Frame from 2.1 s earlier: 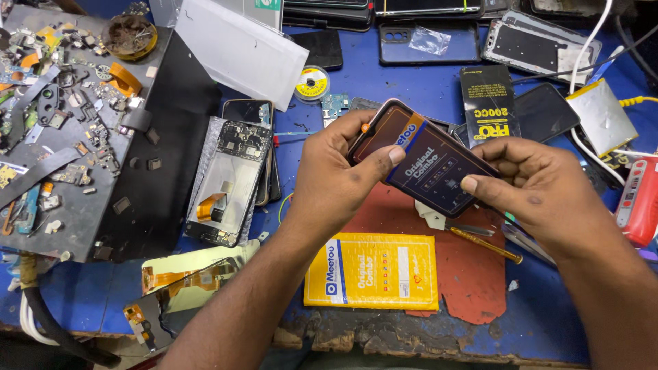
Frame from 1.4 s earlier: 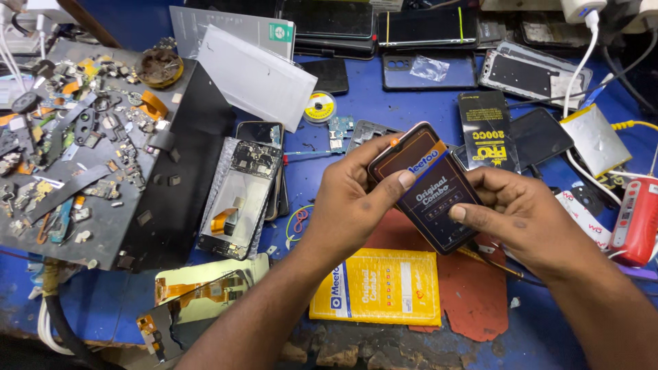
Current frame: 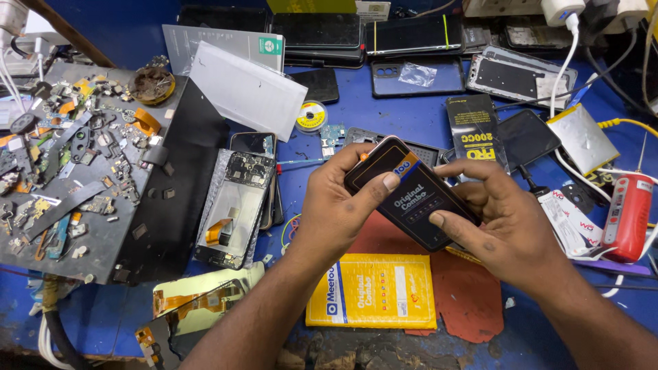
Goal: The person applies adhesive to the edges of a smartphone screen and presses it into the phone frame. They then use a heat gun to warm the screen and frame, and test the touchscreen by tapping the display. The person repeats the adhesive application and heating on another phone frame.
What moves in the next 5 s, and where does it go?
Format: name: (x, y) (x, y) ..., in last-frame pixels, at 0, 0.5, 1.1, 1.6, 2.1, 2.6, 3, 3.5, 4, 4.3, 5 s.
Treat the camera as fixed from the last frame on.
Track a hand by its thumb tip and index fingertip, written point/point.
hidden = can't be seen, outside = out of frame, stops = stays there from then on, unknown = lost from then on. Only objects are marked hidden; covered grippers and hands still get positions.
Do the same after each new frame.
replacement phone screen with yellow backing: (411, 194) (412, 194) (411, 193) (412, 194) (409, 196) (412, 198) (421, 210) (374, 289) (368, 283) (362, 272) (510, 322)
phone frame with silver and black interior: (411, 194) (412, 194) (412, 193) (412, 194) (409, 195) (411, 196) (421, 207) (376, 286) (369, 282) (364, 271) (382, 303)
left hand: (394, 178)/(393, 158) (395, 177)/(395, 157) (396, 179)/(394, 157) (395, 177)/(395, 157) (394, 178)/(393, 158) (397, 182)/(395, 158) (399, 199)/(392, 174) (357, 283)/(353, 253) (334, 274)/(322, 275) (338, 266)/(324, 265) (318, 300)/(317, 294)
right hand: (438, 221)/(438, 172) (439, 221)/(443, 168) (439, 220)/(448, 165) (440, 220)/(448, 162) (449, 212)/(442, 167) (452, 210)/(437, 180) (460, 216)/(446, 185) (396, 325)/(382, 251) (401, 287)/(381, 254) (393, 276)/(375, 246) (488, 357)/(507, 273)

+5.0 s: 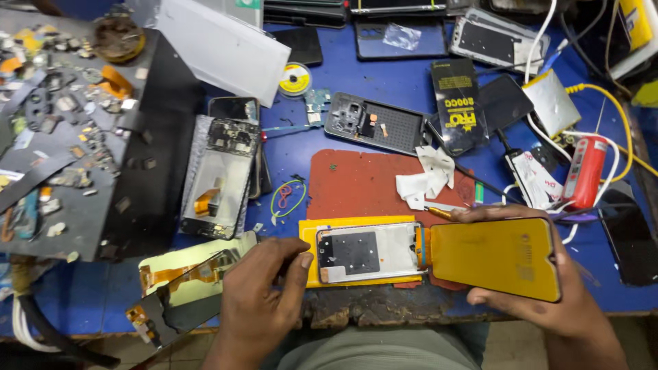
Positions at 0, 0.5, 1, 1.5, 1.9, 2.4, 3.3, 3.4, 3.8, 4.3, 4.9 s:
replacement phone screen with yellow backing: (495, 258) (499, 242) (476, 247) (460, 247) (449, 245) (446, 246) (453, 239) stops
black adhesive tube: (533, 180) (533, 180) (533, 180) (533, 180) (533, 180) (547, 134) (398, 288) (390, 293) (410, 252) (362, 257) (358, 257)
small black tube cap: (504, 142) (504, 142) (504, 142) (504, 142) hidden hidden (330, 298) (320, 303) hidden hidden hidden
left hand: (305, 254)/(303, 248) (367, 291)/(365, 228) (360, 285)/(367, 229) (384, 241)/(397, 196) (506, 180)/(540, 164) (496, 139)/(508, 125) (336, 317)/(327, 285) (322, 313)/(309, 293) (302, 300)/(290, 290) (326, 294)/(327, 278) (327, 293)/(327, 277)
right hand: (467, 294)/(488, 216) (492, 280)/(508, 205) (521, 273)/(545, 220) (517, 273)/(530, 241) (511, 266)/(518, 243) (509, 268)/(517, 243) (410, 302)/(406, 276) (401, 307)/(406, 277) (395, 259)/(407, 238) (360, 259)/(358, 240) (356, 259)/(355, 240)

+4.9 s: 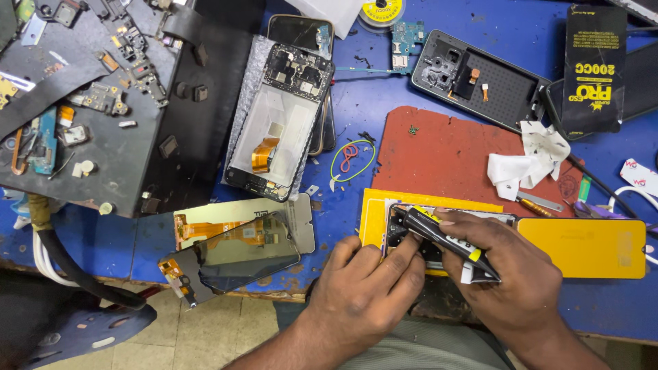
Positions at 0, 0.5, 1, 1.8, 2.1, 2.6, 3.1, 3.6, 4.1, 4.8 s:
black adhesive tube: (450, 244) (452, 244) (463, 246) (495, 253) (511, 256) (534, 255) (576, 241) (488, 245) (451, 241) (448, 245)
left hand: (410, 280)/(413, 262) (409, 279)/(413, 261) (408, 278)/(413, 257) (405, 279)/(412, 258) (404, 279)/(411, 258) (403, 277)/(412, 259) (402, 277)/(410, 259) (402, 281)/(408, 262) (391, 299)/(385, 282) (386, 297)/(383, 279)
right hand: (446, 245)/(455, 224) (448, 248)/(458, 226) (459, 250)/(468, 228) (489, 259)/(496, 229) (504, 264)/(513, 232) (521, 262)/(536, 234) (569, 245)/(586, 224) (484, 250)/(518, 236) (451, 245)/(481, 234) (448, 248)/(475, 239)

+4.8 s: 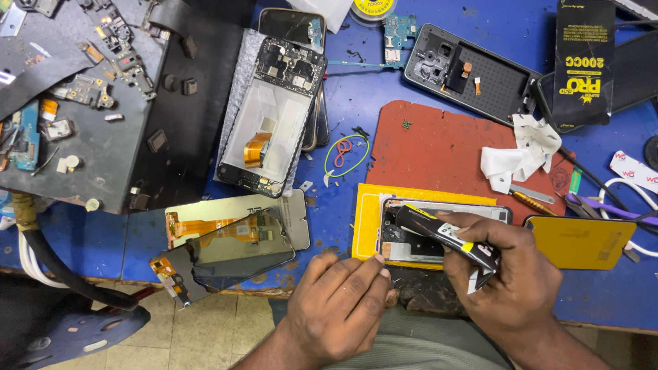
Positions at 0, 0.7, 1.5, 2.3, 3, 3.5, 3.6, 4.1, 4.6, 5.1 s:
black adhesive tube: (448, 236) (448, 249) (450, 256) (450, 262) (449, 267) (449, 274) (449, 275) (449, 275) (452, 257) (471, 258)
small black tube cap: hidden hidden hidden hidden hidden (366, 281) (366, 281) (386, 259) stops
left hand: (385, 291)/(383, 273) (387, 291)/(381, 274) (388, 292)/(382, 274) (389, 291)/(382, 275) (388, 293)/(382, 276) (373, 283)/(363, 268) (373, 281)/(366, 269) (386, 257)/(394, 243) stops
right hand: (447, 240)/(476, 230) (449, 252)/(476, 241) (450, 258)/(479, 248) (449, 267)/(477, 253) (447, 273)/(473, 257) (445, 280)/(472, 263) (447, 282)/(472, 264) (447, 284)/(470, 266) (464, 279)/(464, 242) (490, 286)/(482, 241)

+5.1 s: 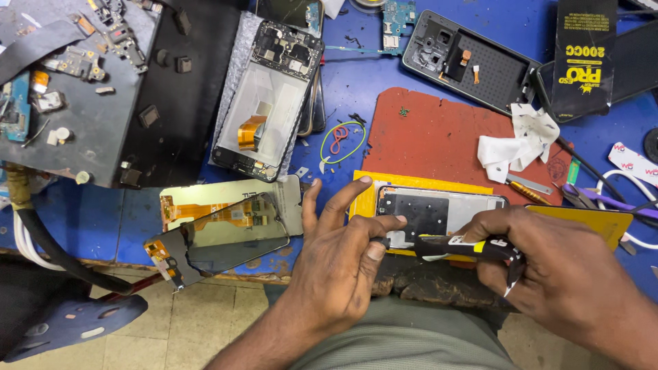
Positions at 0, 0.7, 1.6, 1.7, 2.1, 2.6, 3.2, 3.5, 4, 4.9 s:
replacement phone screen with yellow backing: (591, 222) (591, 222) (591, 222) (591, 222) (591, 222) (591, 222) (591, 222) (591, 222) (591, 222) outside
black adhesive tube: (466, 248) (503, 256) (536, 263) (538, 263) (547, 264) (546, 259) (549, 261) outside outside outside
small black tube cap: (379, 243) (379, 242) (380, 243) (380, 242) (379, 243) (380, 243) (378, 244) hidden hidden (380, 101)
left hand: (380, 239)/(390, 228) (380, 239)/(389, 230) (381, 239)/(386, 233) (381, 240)/(386, 234) (383, 240)/(383, 238) (383, 240)/(384, 239) (382, 243)/(385, 238) (396, 207)/(395, 198) (475, 172)/(511, 137) (554, 284)/(615, 200)
right hand: (484, 276)/(477, 231) (515, 277)/(514, 239) (552, 288)/(547, 248) (555, 284)/(552, 247) (565, 282)/(563, 242) (563, 289)/(547, 238) (559, 290)/(559, 238) outside outside outside

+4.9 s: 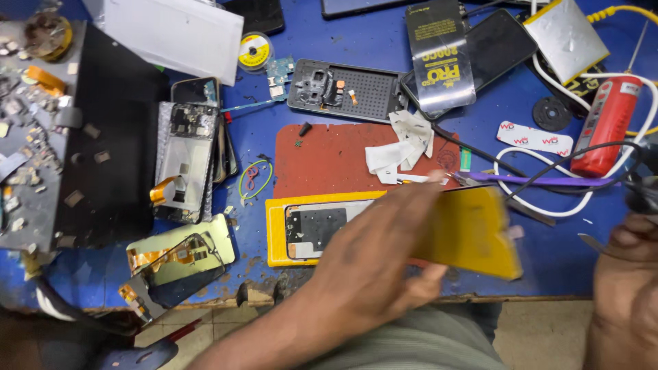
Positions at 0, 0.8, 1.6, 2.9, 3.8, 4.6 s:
replacement phone screen with yellow backing: (468, 230) (353, 281) stops
black adhesive tube: (644, 193) (435, 232) (422, 229) (443, 228) (449, 240) (460, 263)
left hand: (435, 269)/(430, 180) (387, 296)/(329, 248) (387, 293)/(325, 247) (381, 296)/(325, 243) (381, 301)/(327, 240) (378, 301)/(325, 246)
right hand: outside (433, 239)/(458, 223) (417, 239)/(438, 222) (447, 244)/(457, 220) (464, 273)/(456, 222) (470, 292)/(463, 244)

